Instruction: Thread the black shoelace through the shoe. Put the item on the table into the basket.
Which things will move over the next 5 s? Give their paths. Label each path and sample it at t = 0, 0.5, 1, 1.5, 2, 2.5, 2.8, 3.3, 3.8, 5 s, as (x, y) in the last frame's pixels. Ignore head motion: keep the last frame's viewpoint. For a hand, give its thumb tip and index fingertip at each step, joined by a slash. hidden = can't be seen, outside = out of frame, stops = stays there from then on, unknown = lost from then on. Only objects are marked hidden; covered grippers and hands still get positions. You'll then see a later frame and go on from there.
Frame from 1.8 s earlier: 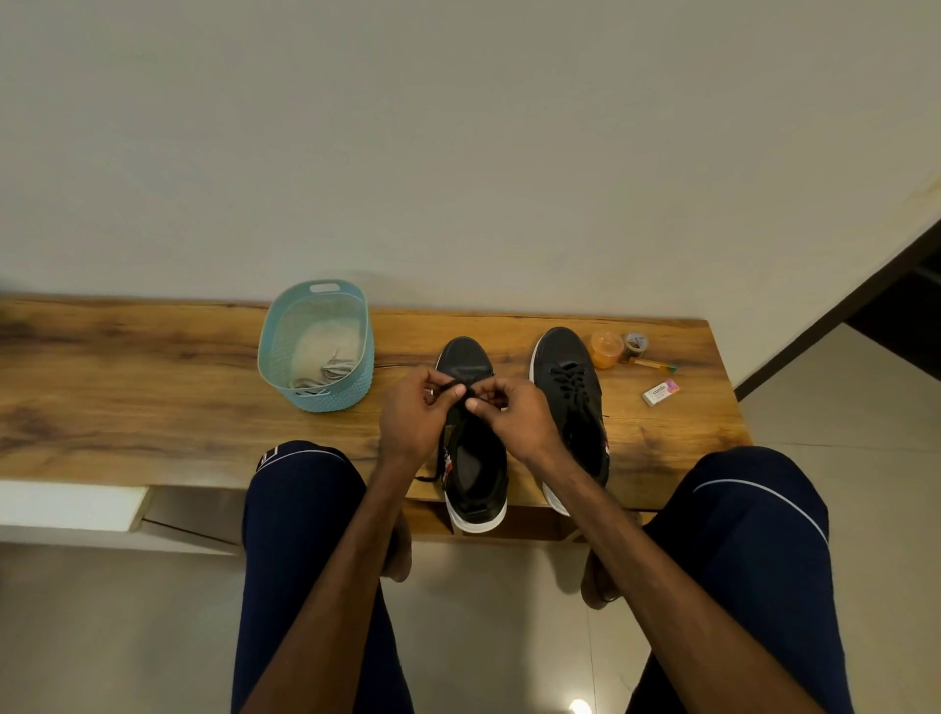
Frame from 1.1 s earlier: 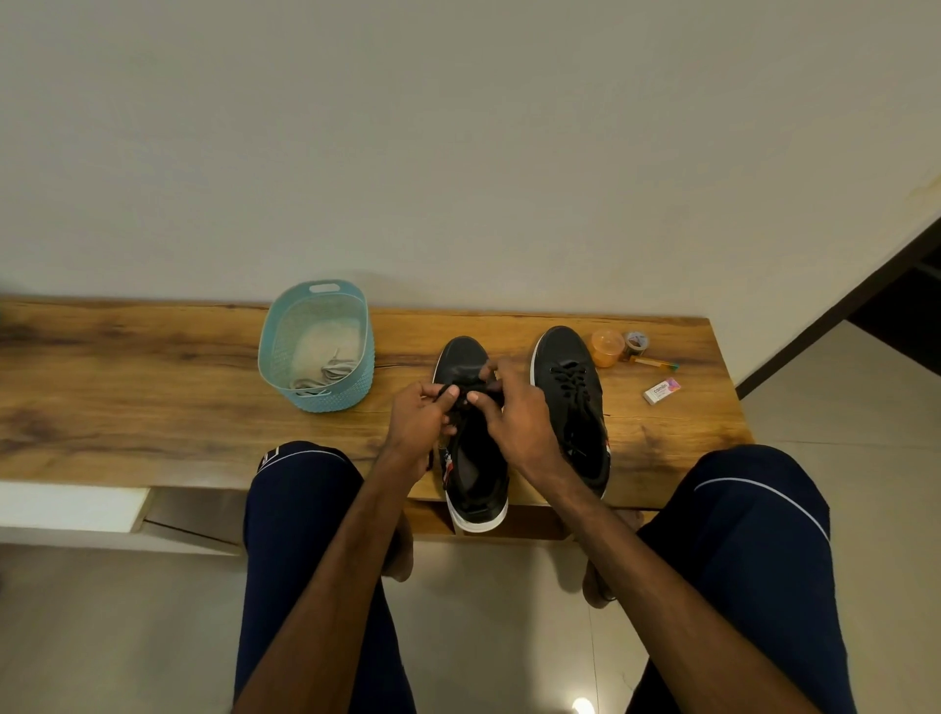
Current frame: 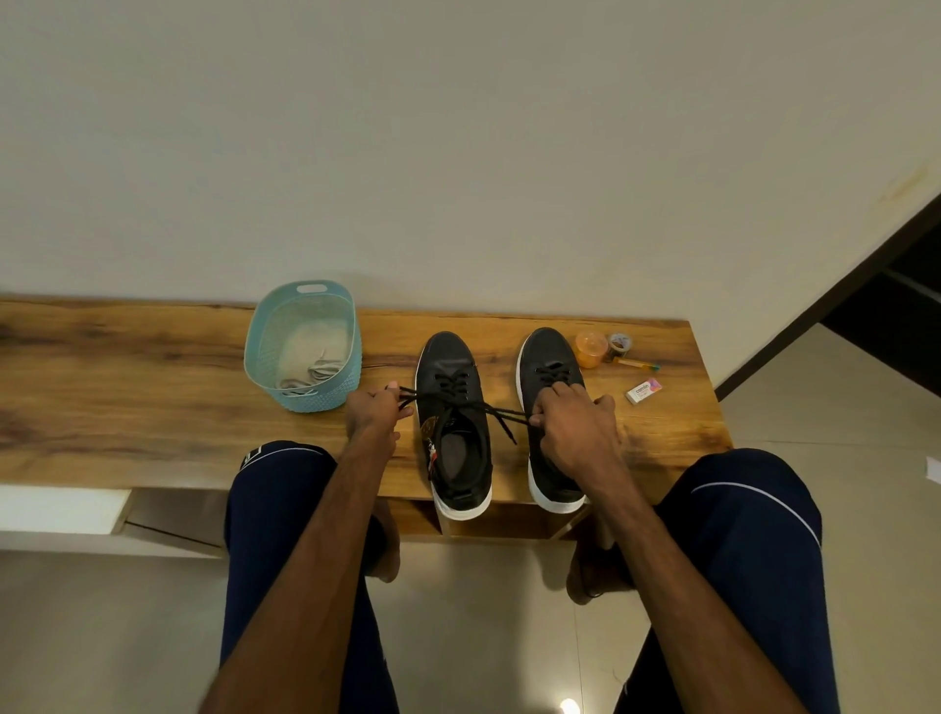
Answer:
black sneaker with white sole: (454, 427) (454, 427) (454, 427) (458, 417) (463, 431) (472, 403) (465, 379) stops
black sneaker with white sole: (548, 397) (548, 397) (548, 397) (548, 397) (548, 397) (539, 401) (529, 379) stops
black shoelace: (454, 402) (467, 400) (466, 415) (460, 402) (467, 350) stops
light blue plastic basket: (304, 346) (304, 346) (304, 346) (304, 346) (304, 346) (304, 346) (304, 346) (304, 346) (304, 346) (330, 394)
left hand: (392, 385)/(397, 391) (451, 404)/(456, 377) (453, 417)/(450, 424) (457, 439)/(457, 437) (466, 465)/(438, 416) (457, 424)/(449, 386) (446, 397)/(444, 365) (450, 395)/(447, 365) (452, 385)/(439, 348) (263, 375)/(259, 360)
right hand: (539, 421)/(538, 404) (487, 409)/(484, 389) (472, 428)/(483, 417) (474, 440)/(471, 426) (532, 436)/(544, 397) (544, 434)/(562, 397) (536, 412)/(550, 380) (533, 413)/(547, 379) (566, 371)/(580, 358) (550, 321)/(567, 305)

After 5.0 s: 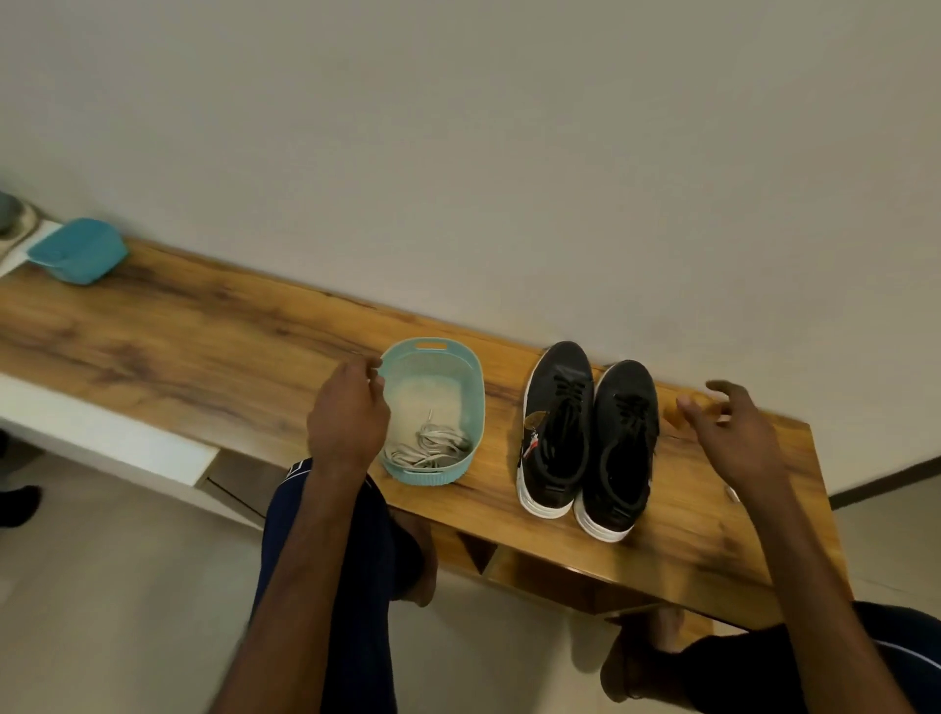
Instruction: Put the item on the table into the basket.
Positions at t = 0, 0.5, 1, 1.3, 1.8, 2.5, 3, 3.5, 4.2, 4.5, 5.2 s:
small orange jar: (678, 414) (428, 386) (417, 397) (415, 386) stops
small jar with gray lid: (724, 430) (724, 430) (724, 430) (724, 430) (724, 430) (706, 436) (677, 454) (464, 376) (455, 387) stops
left hand: (378, 379)/(375, 362) (370, 419)/(356, 397) (366, 419)/(367, 403) (369, 419)/(369, 404) (439, 402)/(438, 360) (529, 429)/(543, 397) (532, 434)/(544, 410) (399, 394)/(384, 360) (388, 426)/(379, 398) (392, 429)/(382, 405) (454, 415)/(468, 384)
right hand: (677, 395)/(695, 381) (406, 402)/(425, 382) (411, 414)/(411, 386) (421, 400)/(413, 369) (503, 364)/(508, 345) (709, 453)/(711, 432) (683, 473)/(681, 452) (466, 393)/(470, 379) (454, 398)/(451, 383) (445, 428)/(445, 426) (596, 394)/(591, 388)

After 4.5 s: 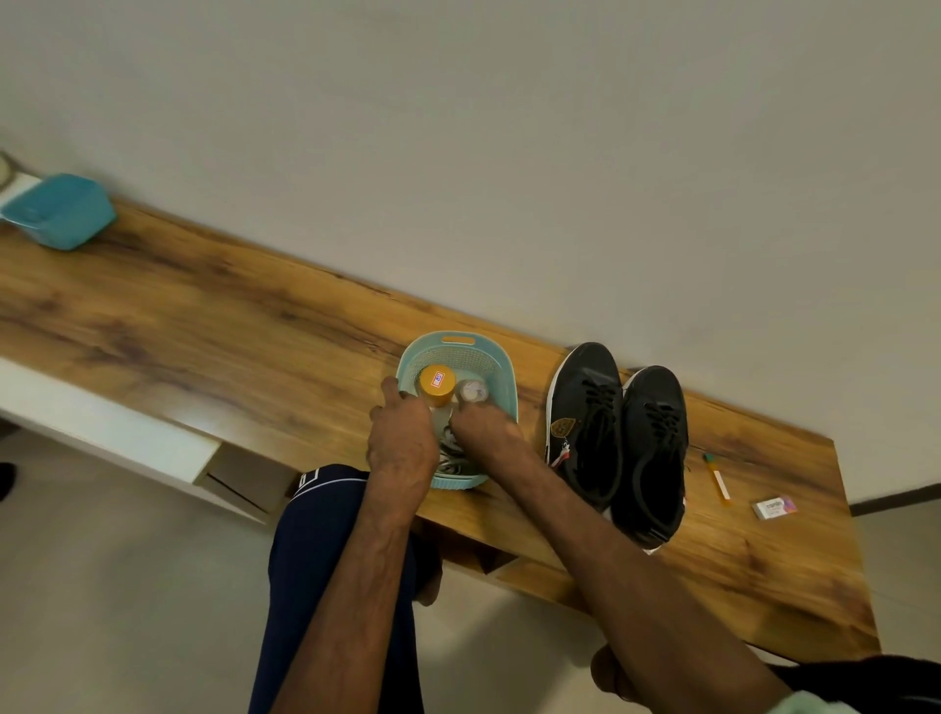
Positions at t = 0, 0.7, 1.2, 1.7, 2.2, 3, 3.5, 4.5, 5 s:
thin orange tube with green cap: (718, 477) (718, 477) (734, 467) (738, 456) (551, 337) (473, 395) (440, 420) stops
white and pink eraser: (775, 508) (775, 508) (775, 508) (775, 508) (775, 508) (775, 508) (775, 508) (763, 464) (437, 400)
left hand: (418, 435)/(405, 407) (487, 423)/(501, 389) (460, 425)/(464, 409) (462, 435)/(462, 428) (415, 378)/(433, 340) (389, 350)/(379, 329) (388, 359)/(384, 332) (403, 374)/(387, 355) (391, 415)/(383, 402)
right hand: (468, 431)/(466, 428) (638, 407)/(631, 399) (728, 481)/(731, 472) (735, 460)/(737, 448) (547, 343)/(543, 330) (437, 414)/(437, 410) (457, 397)/(449, 390) (759, 481)/(763, 452) (461, 398)/(447, 386)

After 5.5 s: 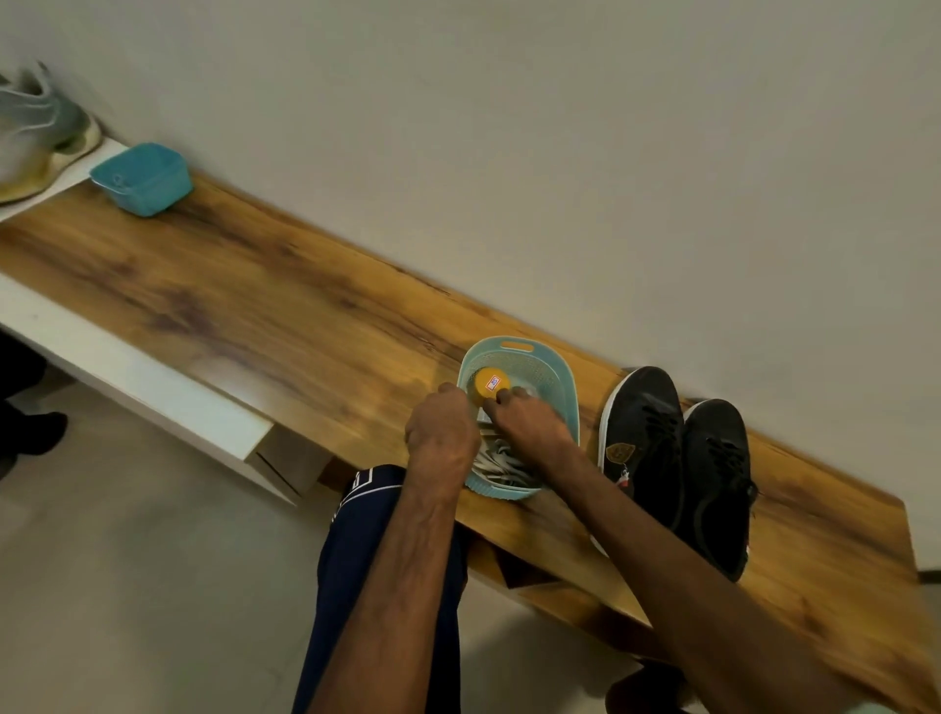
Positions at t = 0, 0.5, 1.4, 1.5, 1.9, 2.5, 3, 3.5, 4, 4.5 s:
light blue plastic basket: (516, 417) (516, 415) (519, 413) (520, 413) (526, 405) (546, 360) stops
white and pink eraser: (484, 415) (485, 415) (528, 362) stops
left hand: (458, 419)/(446, 400) (462, 420)/(449, 401) (467, 415)/(456, 399) (469, 417)/(457, 400) (475, 409)/(465, 390) (505, 408)/(502, 363) (616, 451)/(593, 421) (623, 568)/(610, 526) (638, 664)/(657, 590) (682, 604)/(628, 497)
right hand: (505, 421)/(489, 393) (516, 429)/(507, 418) (526, 425)/(520, 410) (530, 426)/(523, 412) (489, 444)/(488, 447) (511, 410)/(504, 396) (697, 476)/(707, 451) (731, 619)/(747, 593) (744, 708)/(759, 651) (679, 601)/(791, 559)

